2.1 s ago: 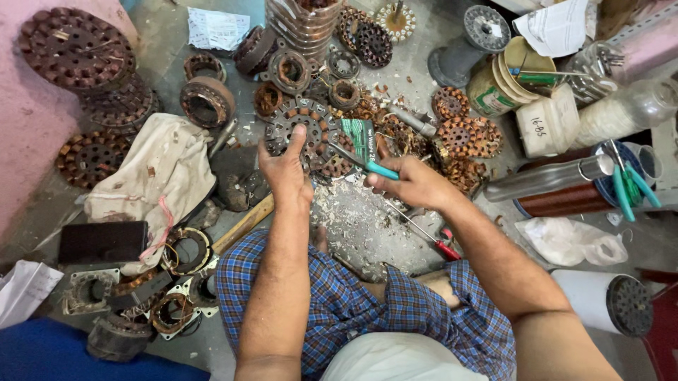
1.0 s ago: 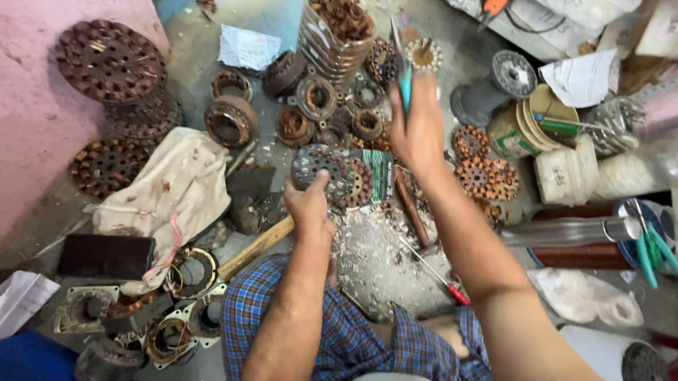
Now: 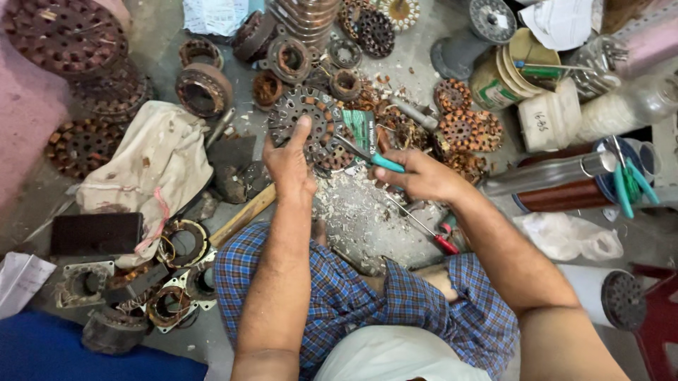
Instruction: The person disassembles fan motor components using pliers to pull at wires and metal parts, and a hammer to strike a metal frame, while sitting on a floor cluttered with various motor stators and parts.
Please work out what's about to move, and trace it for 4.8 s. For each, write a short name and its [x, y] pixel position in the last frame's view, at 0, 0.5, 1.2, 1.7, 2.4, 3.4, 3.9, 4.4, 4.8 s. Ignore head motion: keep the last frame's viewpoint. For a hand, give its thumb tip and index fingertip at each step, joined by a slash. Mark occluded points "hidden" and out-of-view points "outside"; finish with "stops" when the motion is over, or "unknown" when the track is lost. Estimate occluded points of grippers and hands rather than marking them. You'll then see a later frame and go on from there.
teal-handled pliers: [373, 158] [354, 168] outside [371, 90] [359, 166] outside [374, 154] [364, 161] [369, 4]
grey stripped stator: [305, 124] [322, 122] [294, 120] [296, 112] [321, 126] [295, 114] [308, 122] [325, 123] [303, 124]
left hand: [307, 122]/[287, 113] [318, 122]/[306, 110] [299, 121]/[284, 127] [299, 109]/[280, 115] [320, 123]/[310, 118] [297, 110]/[268, 118] [313, 121]/[288, 112] [323, 122]/[313, 116] [305, 119]/[285, 121]
right hand: [377, 175]/[380, 180] [358, 174]/[359, 190] outside [369, 106]/[369, 114] [365, 173]/[369, 191] [351, 14]/[349, 5] [379, 172]/[381, 179] [368, 177]/[364, 188] [371, 29]/[370, 12]

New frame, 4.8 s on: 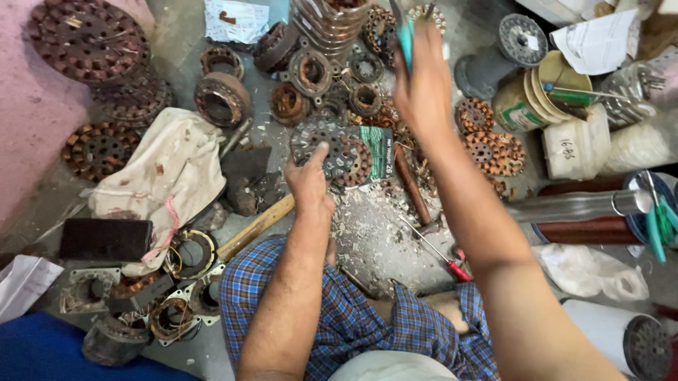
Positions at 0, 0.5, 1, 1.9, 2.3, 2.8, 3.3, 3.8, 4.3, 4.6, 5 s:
teal-handled pliers: [404, 34] [384, 21] [401, 181] [395, 6] [368, 7] [395, 186] [384, 194] [399, 8] [371, 15] [403, 201] [401, 255]
grey stripped stator: [322, 147] [320, 137] [335, 145] [333, 146] [322, 136] [332, 145] [342, 149] [321, 152] [323, 152] [335, 161] [334, 162]
left hand: [324, 143]/[303, 141] [322, 137]/[295, 142] [340, 148]/[319, 135] [332, 146]/[317, 139] [327, 138]/[293, 144] [338, 148]/[305, 140] [344, 151]/[331, 134] [324, 150]/[314, 149] [328, 151]/[318, 153] [334, 160]/[325, 155] [328, 192]/[295, 177]
right hand: [403, 60]/[404, 42] [391, 44]/[392, 38] [407, 206]/[408, 211] [399, 27]/[398, 15] [379, 30]/[380, 20] [402, 208]/[402, 211] [387, 209]/[385, 219] [387, 19]/[395, 6] [375, 36]/[370, 22] [401, 212]/[401, 205] [409, 286]/[417, 264]

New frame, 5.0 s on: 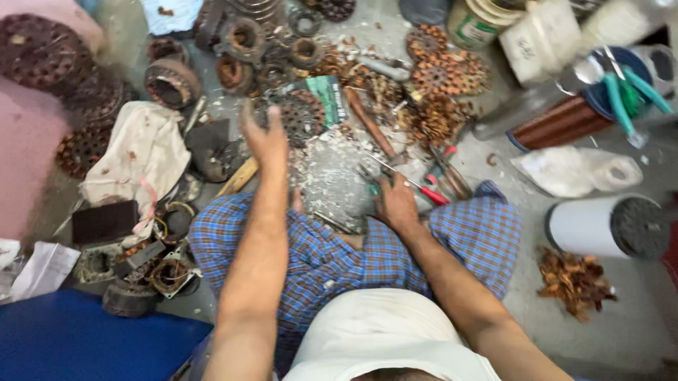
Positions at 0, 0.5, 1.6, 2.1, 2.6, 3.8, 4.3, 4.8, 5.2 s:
teal-handled pliers: [373, 183] [382, 171] stops
grey stripped stator: [292, 120] [292, 120] [292, 120] [292, 120] [292, 120] [292, 120] [292, 120] [292, 120] [298, 84]
copper-wound stator with orange dot: [85, 150] [85, 150] [85, 150] [85, 150] [85, 150] [78, 101] [133, 68] [255, 103] [268, 107]
left hand: [275, 111]/[248, 104] [357, 282]/[361, 265] [369, 286]/[361, 280] [355, 301]/[352, 280] [263, 203]/[264, 189] [91, 111]/[50, 118] [121, 80]/[72, 63] [227, 105]/[214, 99] [244, 111]/[243, 108]
right hand: [375, 201]/[379, 180] [363, 213]/[365, 199] [380, 230]/[405, 230] [354, 226]/[371, 227] [346, 182]/[352, 170] [322, 159]/[334, 132] [347, 173]/[350, 145] [334, 159]/[339, 135] [295, 124]/[287, 67]

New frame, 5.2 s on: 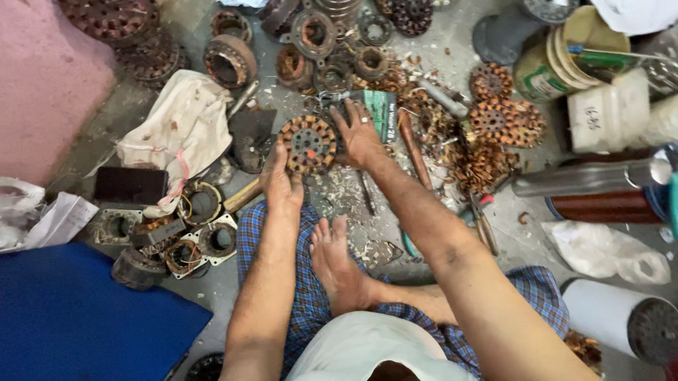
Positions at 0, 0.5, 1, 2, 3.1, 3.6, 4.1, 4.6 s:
grey stripped stator: [341, 119] [412, 171] [321, 281] hidden hidden hidden hidden hidden
copper-wound stator with orange dot: [307, 144] [345, 130] [342, 137] stops
reddish stator with yellow centre: [93, 8] [93, 8] [93, 8] [93, 8] [240, 92] [375, 175] [395, 193] [372, 181]
left hand: [281, 147]/[280, 141] [328, 145]/[305, 122] [304, 286]/[297, 263] [266, 319]/[242, 307] [184, 108]/[218, 71] [361, 187]/[354, 148] [397, 209]/[374, 167] [378, 169]/[372, 162]
right hand: [333, 167]/[335, 105] [386, 196]/[430, 147] [351, 318]/[350, 254] [376, 273]/[376, 246] [383, 264]/[385, 243] stops

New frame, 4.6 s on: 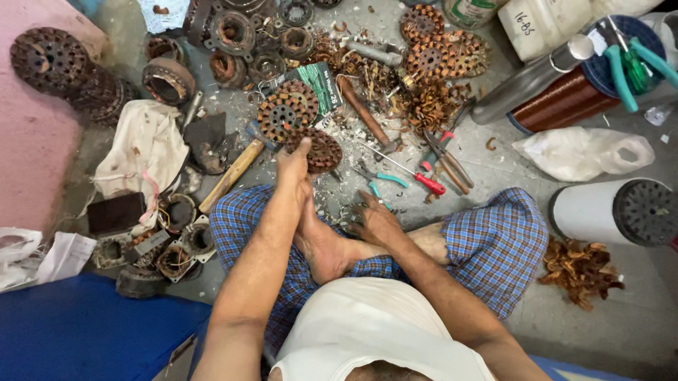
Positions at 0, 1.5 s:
reddish stator with yellow centre: [315, 151] [334, 133]
dark stator with grey centre: [50, 60] [68, 68]
left hand: [307, 137]/[305, 133] [33, 84]/[46, 61]

